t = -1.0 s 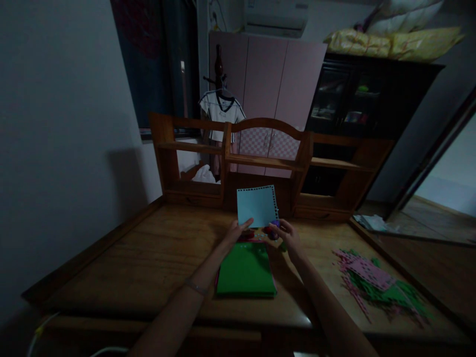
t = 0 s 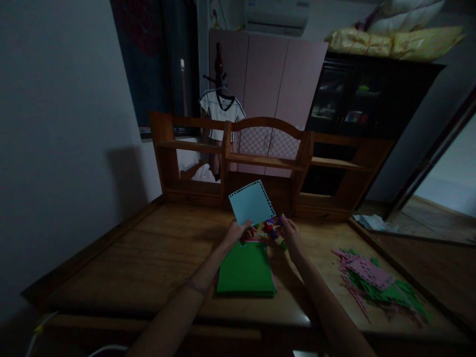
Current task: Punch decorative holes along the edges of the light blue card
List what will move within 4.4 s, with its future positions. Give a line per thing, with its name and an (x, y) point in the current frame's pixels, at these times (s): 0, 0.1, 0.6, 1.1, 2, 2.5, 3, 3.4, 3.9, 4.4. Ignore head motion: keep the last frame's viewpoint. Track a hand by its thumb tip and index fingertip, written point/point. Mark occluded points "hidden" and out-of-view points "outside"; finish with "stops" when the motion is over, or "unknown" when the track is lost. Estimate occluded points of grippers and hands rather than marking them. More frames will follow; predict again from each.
light blue card: (253, 203) (252, 203) (237, 199) (224, 201) (231, 200) stops
right hand: (284, 217)/(277, 220) (284, 217)/(278, 221) (282, 218)/(277, 221) (282, 219)/(276, 222) (278, 221)/(274, 223) stops

